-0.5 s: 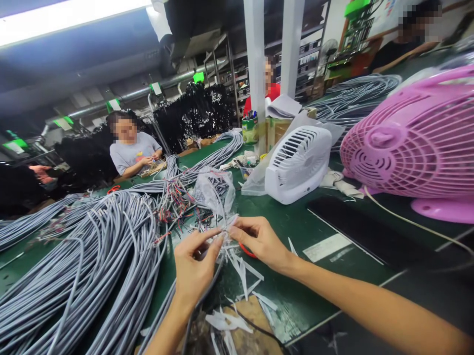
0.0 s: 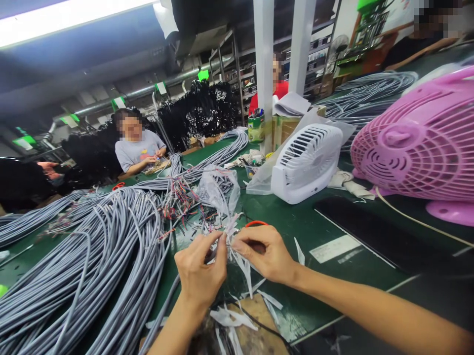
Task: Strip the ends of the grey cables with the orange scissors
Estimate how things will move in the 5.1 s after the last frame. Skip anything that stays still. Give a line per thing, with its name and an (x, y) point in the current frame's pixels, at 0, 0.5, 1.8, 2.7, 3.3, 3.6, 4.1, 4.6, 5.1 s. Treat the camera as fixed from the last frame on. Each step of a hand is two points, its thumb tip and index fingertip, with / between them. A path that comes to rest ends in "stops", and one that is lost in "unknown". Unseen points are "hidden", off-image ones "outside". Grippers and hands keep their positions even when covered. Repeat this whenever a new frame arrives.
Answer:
grey cable: (216, 245) (212, 254) (218, 239) (217, 242) (215, 242) (222, 243) (220, 238) (202, 229) hidden
thin dark metal pick: hidden hidden hidden hidden (254, 254) (255, 253) (259, 253) (269, 282) (247, 255)
left hand: (222, 237)/(225, 234) (219, 239)/(222, 240) (217, 229)/(219, 226) (217, 229)/(219, 231) (216, 223)/(217, 243) (225, 226)/(218, 249) (221, 227)/(222, 236) (206, 218)/(203, 235) (218, 222)/(220, 235)
right hand: (231, 241)/(234, 256) (227, 237)/(234, 253) (227, 229)/(223, 232) (229, 233)/(226, 237) (226, 242)/(224, 244) (223, 246)/(225, 242) (230, 240)/(229, 243) (237, 258)/(235, 266) (225, 247)/(223, 245)

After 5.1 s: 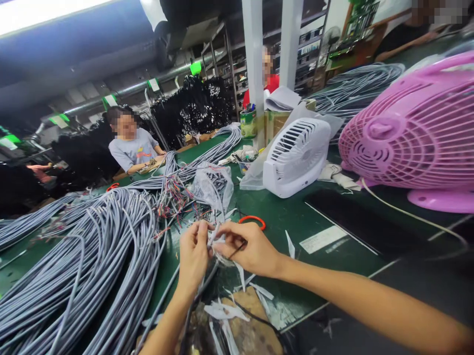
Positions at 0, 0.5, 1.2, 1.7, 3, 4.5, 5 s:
grey cable: (210, 240) (213, 231) (214, 234) (220, 237) (214, 240) (218, 239) (219, 241)
thin dark metal pick: (237, 250) (233, 225) (241, 233) hidden hidden (243, 236) (238, 238)
left hand: (209, 220)/(212, 232) (215, 227)/(215, 242) (216, 230)/(216, 243) (224, 235)/(223, 245) (220, 232)/(218, 248) (222, 233)/(220, 252) (219, 230)/(212, 258)
right hand: (216, 245)/(215, 242) (220, 226)/(219, 224) (222, 228)/(223, 241) (225, 229)/(229, 247) (221, 227)/(223, 244) (220, 229)/(226, 247) (215, 242)/(226, 243)

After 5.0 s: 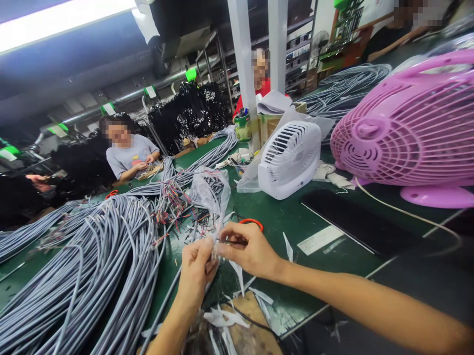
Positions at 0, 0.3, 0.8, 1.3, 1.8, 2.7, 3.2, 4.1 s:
grey cable: (214, 247) (214, 242) (212, 237) (215, 241) (210, 243) (201, 237) hidden hidden
thin dark metal pick: (233, 243) (236, 245) (242, 249) (238, 231) (232, 256) (243, 282) (238, 241) (235, 240)
left hand: (213, 236)/(208, 264) (219, 238)/(215, 262) (215, 232)/(219, 238) (217, 238)/(217, 237) (209, 231)/(207, 245) (210, 231)/(211, 239) (212, 236)/(214, 243) (210, 240)/(216, 238)
right hand: (210, 248)/(222, 248) (212, 238)/(225, 249) (222, 251)/(230, 263) (220, 229)/(220, 234) (214, 259)/(211, 240) (220, 263)/(217, 270) (220, 235)/(215, 244) (218, 238)/(217, 246)

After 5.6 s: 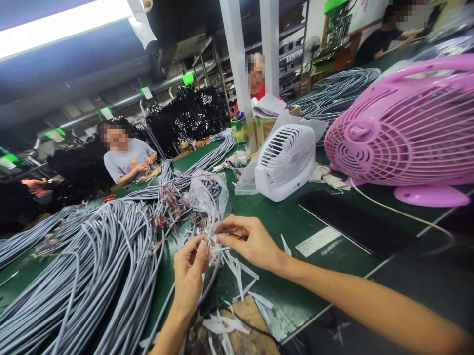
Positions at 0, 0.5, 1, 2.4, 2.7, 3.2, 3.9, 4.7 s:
grey cable: (209, 241) (210, 242) (206, 246) (162, 241) hidden hidden hidden hidden
grey cable: hidden hidden hidden (192, 273) (201, 250) (206, 238) (215, 239) (217, 268)
thin dark metal pick: (234, 233) (239, 227) (229, 247) (236, 296) (230, 244) (230, 241) (230, 237) (229, 237)
left hand: (210, 240)/(213, 244) (212, 245)/(219, 242) (210, 240)/(211, 237) (174, 226)/(172, 244) (192, 229)/(192, 237) (210, 242)/(209, 231) (222, 244)/(216, 235) (219, 275)/(215, 272)
right hand: (217, 236)/(213, 236) (225, 225)/(219, 219) (214, 251)/(209, 231) (228, 290)/(244, 294) (211, 248)/(208, 235) (216, 242)/(211, 244) (220, 240)/(213, 213) (221, 266)/(211, 241)

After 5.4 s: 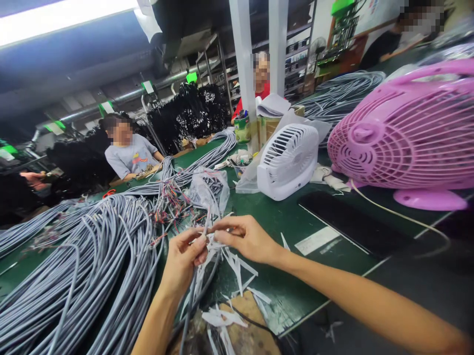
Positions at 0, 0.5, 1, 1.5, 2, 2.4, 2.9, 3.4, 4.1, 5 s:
grey cable: (205, 237) (207, 235) (215, 238) (220, 240) (220, 248) (220, 256) (218, 252) (214, 246) (217, 238) (214, 240)
thin dark metal pick: (230, 232) (228, 238) hidden hidden hidden hidden hidden hidden (246, 219) hidden
left hand: (210, 236)/(211, 233) (207, 240)/(210, 229) (217, 238)/(220, 250) (215, 242)/(219, 240) (219, 250)/(222, 252) (213, 247)/(222, 250) (211, 245)/(219, 247) (204, 242)/(211, 244) (213, 238)/(220, 245) (208, 240)/(213, 246)
right hand: (214, 233)/(210, 235) (222, 241)/(222, 251) (223, 223)/(224, 232) (224, 234)/(231, 246) (215, 230)/(232, 249) (221, 246)/(244, 258) (219, 242)/(240, 256) (220, 229)/(227, 253) (217, 224)/(226, 234) (222, 234)/(223, 240)

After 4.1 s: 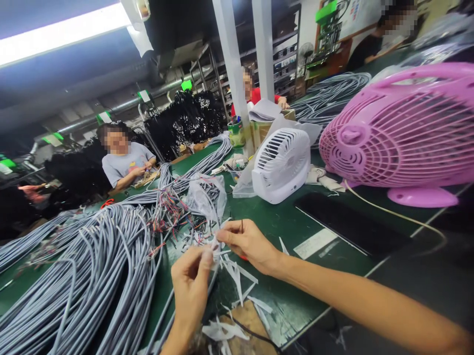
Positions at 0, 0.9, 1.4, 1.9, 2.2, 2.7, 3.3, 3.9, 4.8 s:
grey cable: (213, 248) (210, 251) (216, 256) (205, 249) (210, 252) (210, 256) (212, 248) (167, 236) hidden
grey cable: hidden hidden hidden hidden hidden hidden hidden (192, 270) (204, 249)
thin dark metal pick: (241, 228) hidden hidden hidden hidden (232, 268) (231, 248) hidden hidden
left hand: (209, 249)/(217, 255) (204, 251)/(210, 256) (214, 256)/(221, 261) (201, 248)/(204, 245) (209, 249)/(209, 245) (213, 247)/(213, 245) (208, 251)/(217, 244) (180, 230)/(181, 241) (206, 247)/(206, 241)
right hand: (211, 235)/(221, 244) (218, 244)/(219, 250) (223, 242)/(225, 249) (219, 254)/(221, 255) (205, 256)/(213, 254) (210, 259)/(230, 268) (217, 235)/(220, 247) (203, 341)/(234, 337) (208, 249)/(212, 260)

